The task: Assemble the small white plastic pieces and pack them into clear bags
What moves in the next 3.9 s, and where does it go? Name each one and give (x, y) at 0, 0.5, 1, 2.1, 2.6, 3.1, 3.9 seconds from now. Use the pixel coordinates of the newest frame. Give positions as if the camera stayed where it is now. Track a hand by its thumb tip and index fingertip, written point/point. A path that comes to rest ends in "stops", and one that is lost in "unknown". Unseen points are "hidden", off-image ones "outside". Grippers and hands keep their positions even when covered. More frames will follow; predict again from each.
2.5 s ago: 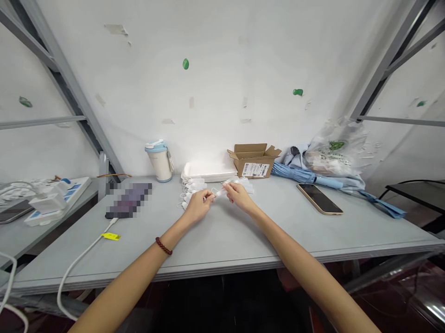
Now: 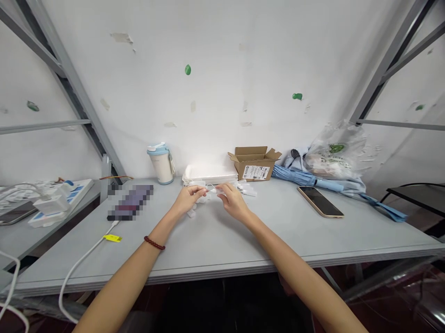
string of white plastic pieces: (195, 199) (194, 200) (194, 201) (192, 191) (192, 189) (194, 195) (196, 196)
left hand: (208, 189)/(208, 193) (207, 188)/(209, 192) (207, 189)/(208, 193) (212, 194)/(210, 203) (212, 190)/(210, 197) (183, 181)/(184, 185) (191, 186)/(191, 188)
right hand: (221, 193)/(213, 190) (219, 194)/(213, 190) (219, 195)/(213, 191) (219, 198)/(211, 198) (218, 196)/(214, 191) (232, 190)/(230, 181) (236, 194)/(231, 189)

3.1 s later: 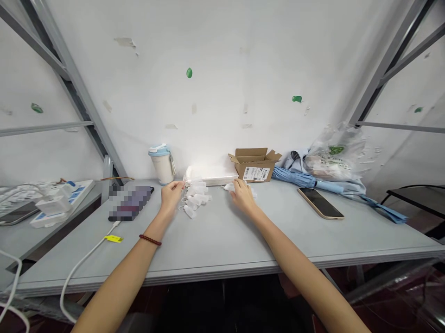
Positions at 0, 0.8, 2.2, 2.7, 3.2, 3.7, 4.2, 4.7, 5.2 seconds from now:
small white plastic piece: hidden (234, 189) (221, 186) (221, 186) (220, 187) (222, 186) (221, 188) (218, 191) (217, 191)
left hand: (184, 182)/(185, 185) (192, 187)/(192, 189) (205, 189)/(208, 190) (206, 191)/(209, 190) (208, 191)/(209, 191) (208, 191)/(209, 191) (208, 191)/(209, 192) (207, 195)/(208, 197) (206, 194)/(209, 193)
right hand: (233, 191)/(231, 182) (237, 195)/(232, 190) (230, 182)/(228, 188) (230, 182)/(228, 188) (229, 183)/(227, 188) (231, 181)/(229, 188) (230, 182)/(228, 188) (226, 186)/(225, 192) (225, 187)/(224, 195)

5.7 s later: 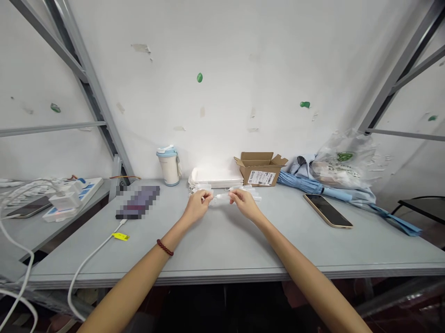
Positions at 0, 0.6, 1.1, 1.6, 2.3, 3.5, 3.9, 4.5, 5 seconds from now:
string of white plastic pieces: (200, 191) (202, 200) (201, 198) (202, 198) (198, 194) stops
small white plastic piece: hidden hidden hidden (251, 195) (228, 197) (232, 197) (232, 197) (233, 200) (229, 204)
left hand: (212, 195)/(213, 200) (213, 193)/(213, 197) (192, 180)/(192, 180) (200, 184)/(197, 172) (223, 202)/(219, 191) (228, 202)/(225, 207) (229, 202)/(225, 207) (228, 204)/(225, 209) (226, 208)/(222, 212)
right hand: (230, 193)/(229, 200) (230, 191)/(227, 193) (244, 192)/(244, 188) (254, 201)/(253, 193) (232, 198)/(229, 200) (235, 189)/(239, 196) (234, 188)/(240, 197) (234, 191)/(240, 198) (230, 196)/(234, 202)

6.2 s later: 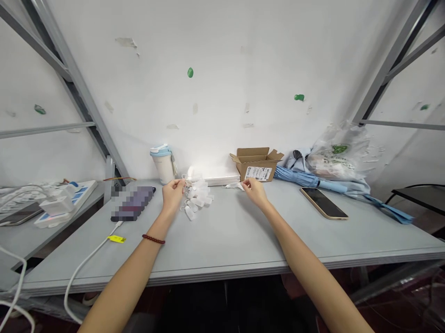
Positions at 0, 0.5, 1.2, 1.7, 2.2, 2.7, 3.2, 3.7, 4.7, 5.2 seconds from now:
small white plastic piece: hidden (244, 187) (244, 187) (228, 188) (227, 189) (226, 189) (226, 189) (227, 188) (226, 189) (225, 192)
left hand: (186, 179)/(185, 182) (192, 182)/(191, 186) (191, 182)/(193, 179) (214, 194)/(216, 196) (217, 195)/(220, 199) (218, 193)/(219, 197) (217, 192)/(218, 199) (218, 192)/(219, 199) (218, 193)/(220, 199) (219, 195)/(219, 204)
right hand: (243, 184)/(242, 185) (249, 191)/(246, 186) (245, 191)/(243, 187) (232, 181)/(234, 190) (232, 181)/(235, 191) (231, 181)/(235, 191) (231, 182)/(234, 192) (232, 181)/(235, 191) (231, 182)/(234, 192) (229, 185)/(233, 193)

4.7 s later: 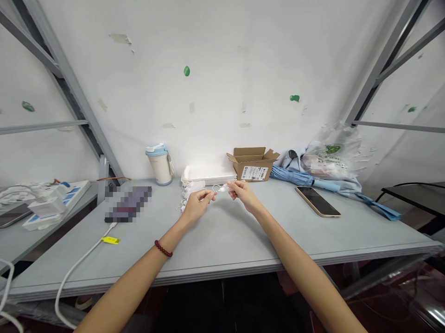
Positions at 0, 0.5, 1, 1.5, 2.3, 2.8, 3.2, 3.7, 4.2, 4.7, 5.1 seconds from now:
string of white plastic pieces: (191, 191) (191, 191) (191, 191) (191, 192) (191, 192) (191, 191) (192, 191) (192, 192) (193, 197) (195, 200) (194, 202)
small white plastic piece: (222, 189) (222, 191) (223, 194) (220, 198) (223, 192) (222, 193) (224, 192) (221, 192) hidden hidden hidden
left hand: (214, 192)/(216, 199) (216, 195)/(215, 203) (218, 200)/(216, 208) (218, 201)/(215, 209) (217, 197)/(218, 202) (219, 197)/(219, 204) (218, 198)/(219, 204) (217, 195)/(216, 202) (182, 186)/(176, 191) (189, 205)/(183, 211) (191, 204)/(179, 211)
right hand: (228, 181)/(230, 191) (225, 184)/(229, 193) (224, 186)/(229, 194) (222, 189)/(223, 195) (226, 182)/(228, 190) (225, 184)/(227, 191) (226, 182)/(228, 190) (225, 184)/(227, 192) (239, 187)/(238, 181) (237, 193)/(235, 189) (242, 193)/(235, 189)

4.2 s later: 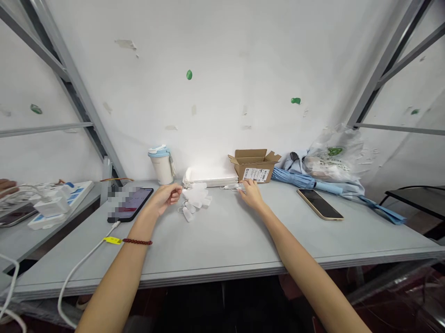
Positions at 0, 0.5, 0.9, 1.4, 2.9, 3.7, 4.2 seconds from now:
small white plastic piece: hidden (238, 189) (239, 188) (232, 188) (218, 195) (215, 201) (217, 198)
left hand: (183, 187)/(178, 193) (190, 206)/(184, 212) (192, 205)/(180, 212) (203, 195)/(195, 204) (216, 192)/(212, 203) stops
right hand: (240, 189)/(239, 183) (238, 194)/(236, 191) (243, 195)/(236, 191) (238, 184)/(236, 186) (221, 194)/(224, 200) (215, 198)/(220, 203) (218, 194)/(222, 199)

